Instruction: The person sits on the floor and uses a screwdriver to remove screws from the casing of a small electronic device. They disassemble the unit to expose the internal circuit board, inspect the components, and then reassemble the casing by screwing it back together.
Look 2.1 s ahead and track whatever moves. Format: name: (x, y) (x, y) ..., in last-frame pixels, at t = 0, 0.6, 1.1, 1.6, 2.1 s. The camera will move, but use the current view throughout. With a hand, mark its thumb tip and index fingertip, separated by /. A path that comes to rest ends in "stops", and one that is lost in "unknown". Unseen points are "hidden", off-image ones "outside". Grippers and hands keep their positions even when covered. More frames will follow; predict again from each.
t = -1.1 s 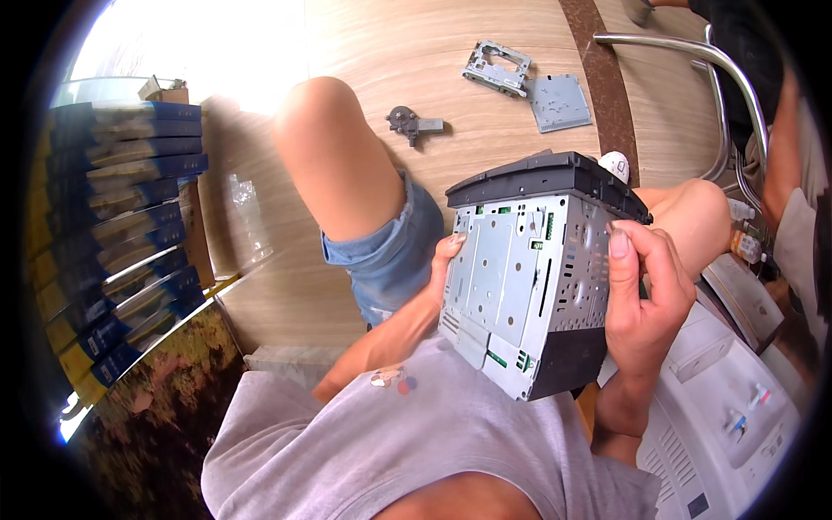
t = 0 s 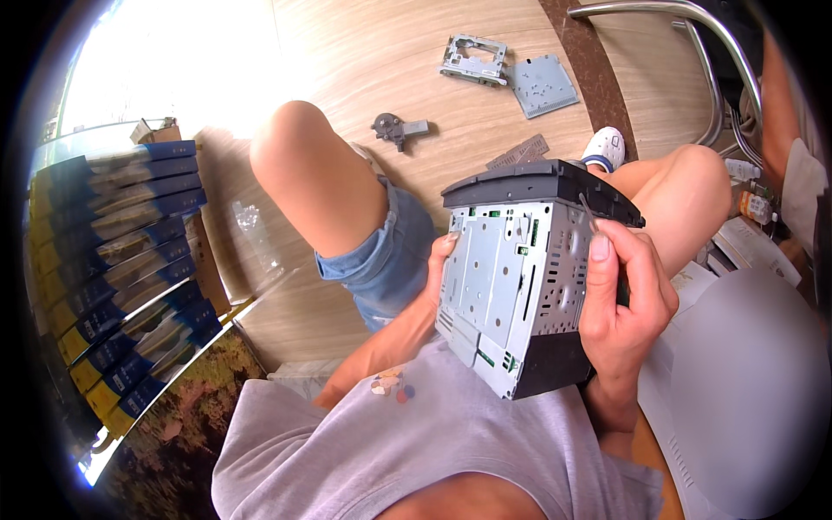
small screwdriver: (593, 224) (597, 233) (601, 221) (601, 238) (609, 231)
right hand: (603, 236)/(604, 222) (605, 243)/(605, 229) (608, 236)/(609, 224) (608, 248)/(609, 237) (613, 247)/(613, 238)

